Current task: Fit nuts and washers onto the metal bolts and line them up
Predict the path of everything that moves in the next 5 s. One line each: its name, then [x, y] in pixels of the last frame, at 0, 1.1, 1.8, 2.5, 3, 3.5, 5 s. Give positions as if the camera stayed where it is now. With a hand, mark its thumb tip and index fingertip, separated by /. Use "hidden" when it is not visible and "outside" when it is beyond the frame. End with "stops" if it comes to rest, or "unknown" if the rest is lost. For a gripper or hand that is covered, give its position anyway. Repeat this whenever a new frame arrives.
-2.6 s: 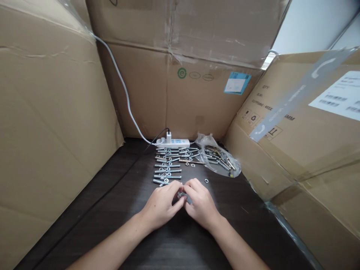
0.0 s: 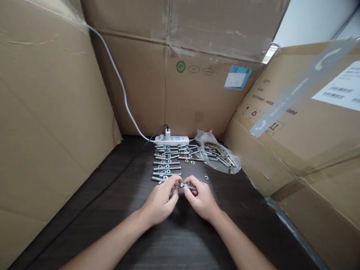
silver bolt: [187, 187] [190, 187] [186, 191] [185, 190] [186, 191] [188, 189] [199, 175]
left hand: [176, 191]/[182, 184] [178, 187]/[181, 188] [179, 182]/[179, 190] [180, 181]/[177, 195] [180, 182]/[178, 193] [179, 186]/[178, 195] [181, 177]/[180, 177]
right hand: [185, 189]/[183, 188] [186, 190]/[185, 189] [182, 194]/[176, 189] [183, 194]/[177, 187] [180, 193]/[176, 186] [184, 187]/[180, 189] [203, 175]/[198, 174]

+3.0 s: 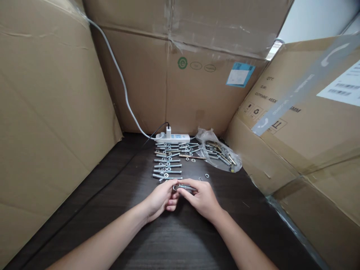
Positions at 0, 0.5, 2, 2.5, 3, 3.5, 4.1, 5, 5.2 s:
silver bolt: [186, 188] [189, 186] [200, 172] [196, 161] [201, 156] [198, 157] [196, 160] stops
left hand: [180, 179]/[179, 190] [179, 183]/[179, 192] [182, 175]/[180, 175] [184, 159]/[184, 160] [192, 165]/[195, 166] [191, 168]/[196, 170] [188, 159]/[192, 160] [185, 168]/[188, 167] [189, 169]/[189, 169]
right hand: [181, 190]/[176, 183] [184, 184]/[181, 186] [203, 172]/[198, 172] [199, 164]/[194, 162] [202, 159]/[196, 156] [203, 163]/[199, 162] [200, 166]/[198, 165] [197, 164]/[196, 164] [196, 163]/[195, 161]

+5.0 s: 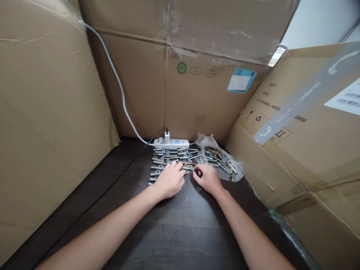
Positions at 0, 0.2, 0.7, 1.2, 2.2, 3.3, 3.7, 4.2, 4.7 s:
brass-coloured bolt: hidden hidden hidden [221, 157] [176, 182] [183, 201] stops
left hand: [183, 177]/[186, 176] [187, 179]/[187, 179] [170, 192]/[163, 204] [163, 196]/[150, 220] [162, 188]/[166, 182] [172, 206]/[177, 199] [171, 204]/[176, 199] [174, 204]/[173, 212] [171, 201]/[176, 201]
right hand: [196, 173]/[195, 172] [195, 172]/[194, 169] [204, 165]/[202, 163] [220, 155]/[219, 153] [188, 184]/[185, 182] [176, 204]/[173, 198] [175, 207]/[175, 198] [176, 209]/[177, 202] [176, 206]/[177, 201]

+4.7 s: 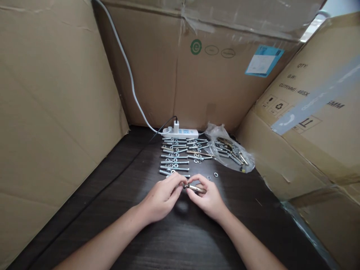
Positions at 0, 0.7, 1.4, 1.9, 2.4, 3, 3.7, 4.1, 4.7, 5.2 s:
brass-coloured bolt: [195, 188] [195, 187] [199, 181] [197, 184] [193, 187] [190, 191] [191, 189] [188, 189] [187, 190] [207, 170]
left hand: [183, 187]/[188, 187] [177, 189]/[184, 190] [185, 198]/[188, 196] [190, 207]/[192, 200] [183, 184]/[180, 185] [186, 186]/[183, 188] [178, 193]/[178, 189] [185, 184]/[181, 189] [189, 188]/[188, 195] [178, 174]/[177, 178]
right hand: [187, 191]/[188, 187] [188, 191]/[188, 185] [192, 180]/[194, 180] [189, 182]/[190, 183] [186, 190]/[182, 184] [182, 194]/[179, 184] [184, 190]/[183, 187] [190, 183]/[184, 185] [189, 187]/[183, 184] [213, 170]/[211, 175]

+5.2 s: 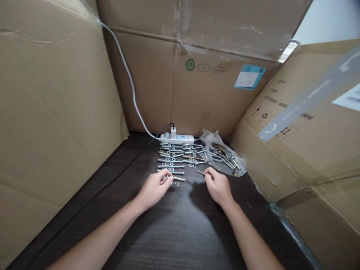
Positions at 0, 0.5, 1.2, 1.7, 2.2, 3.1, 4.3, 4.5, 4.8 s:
brass-coloured bolt: [201, 173] [202, 166] [206, 166] stops
silver bolt: hidden hidden hidden hidden hidden [232, 164] [180, 179] [180, 182] [182, 185]
left hand: [173, 176]/[172, 181] [190, 165]/[189, 165] [198, 174]/[200, 176] [195, 169]/[200, 169] [190, 173]/[194, 173] [175, 184]/[162, 196] [175, 182]/[177, 179] [176, 185]/[179, 181] [176, 187]/[181, 184]
right hand: [206, 173]/[204, 178] [208, 168]/[203, 167] [210, 167]/[205, 166] [209, 170]/[204, 171] [207, 172]/[199, 171] [232, 167]/[230, 163] [187, 184]/[184, 181] [184, 187]/[180, 181] [180, 189]/[178, 185]

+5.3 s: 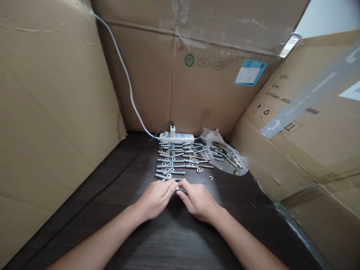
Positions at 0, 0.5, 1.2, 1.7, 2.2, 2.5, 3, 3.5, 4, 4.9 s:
silver bolt: [181, 189] [183, 182] [183, 188] [184, 190] [185, 188] [186, 189] [185, 189] [184, 187] [182, 192] [183, 196]
left hand: [177, 185]/[174, 194] [170, 188]/[177, 191] [178, 190]/[179, 190] [176, 183]/[177, 192] [176, 180]/[176, 192] [177, 182]/[178, 188] [180, 184]/[176, 194] [177, 182]/[178, 194] [177, 183]/[177, 192] [184, 189]/[183, 194]
right hand: [179, 193]/[177, 190] [184, 187]/[183, 184] [181, 193]/[179, 188] [181, 195]/[180, 187] [182, 193]/[180, 185] [182, 192]/[181, 185] [182, 193]/[180, 187] [181, 193]/[179, 185] [178, 194]/[175, 187] [179, 200]/[174, 185]

